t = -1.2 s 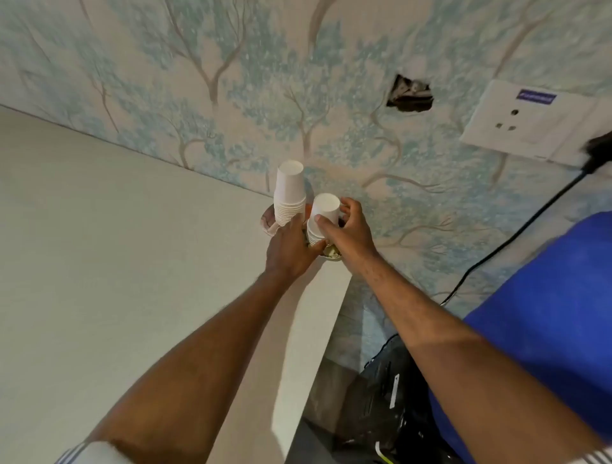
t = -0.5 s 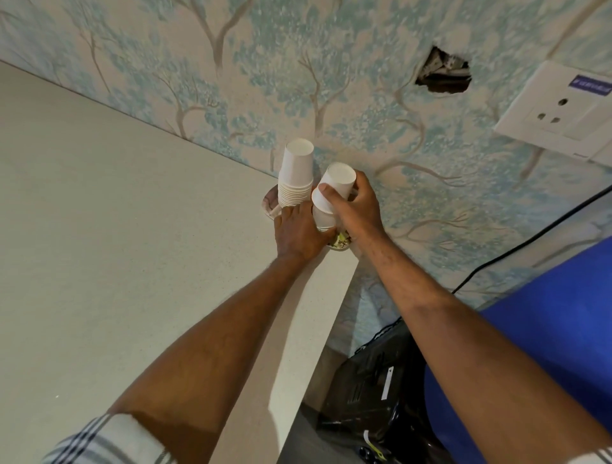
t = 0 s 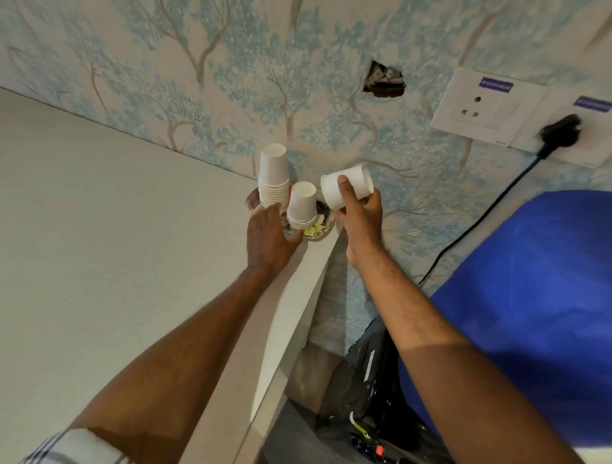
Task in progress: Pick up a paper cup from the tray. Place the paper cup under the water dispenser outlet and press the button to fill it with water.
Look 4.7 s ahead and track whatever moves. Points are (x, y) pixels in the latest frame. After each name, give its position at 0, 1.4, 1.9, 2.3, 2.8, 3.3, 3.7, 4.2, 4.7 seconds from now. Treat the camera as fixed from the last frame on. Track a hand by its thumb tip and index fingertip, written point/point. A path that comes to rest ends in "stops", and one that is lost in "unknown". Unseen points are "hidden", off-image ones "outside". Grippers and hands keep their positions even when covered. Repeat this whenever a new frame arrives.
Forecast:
white paper cup: (346, 186) outside outside outside (389, 462) outside stops
left hand: (304, 233)/(278, 208) outside/(374, 438) (381, 430)/(374, 393) (380, 431)/(367, 397) stops
right hand: (341, 184)/(354, 181) outside outside outside/(405, 463) outside/(402, 458) outside outside outside outside

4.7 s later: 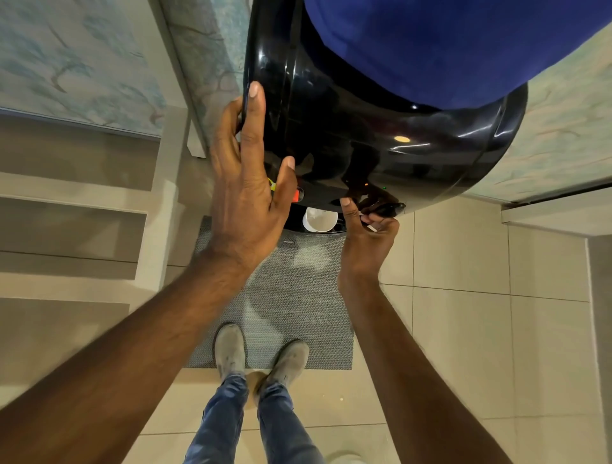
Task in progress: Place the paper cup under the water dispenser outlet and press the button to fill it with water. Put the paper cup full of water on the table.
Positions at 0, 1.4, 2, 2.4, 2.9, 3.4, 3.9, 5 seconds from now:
white paper cup: (319, 219) (319, 219) (319, 219) (319, 219) (319, 220) (319, 219) (324, 239) hidden
right hand: (346, 204)/(372, 216) (346, 203)/(373, 218) (347, 205)/(372, 218) (346, 215)/(366, 225) (302, 232)/(337, 214) (304, 226)/(336, 208) (304, 250)/(334, 228) unknown

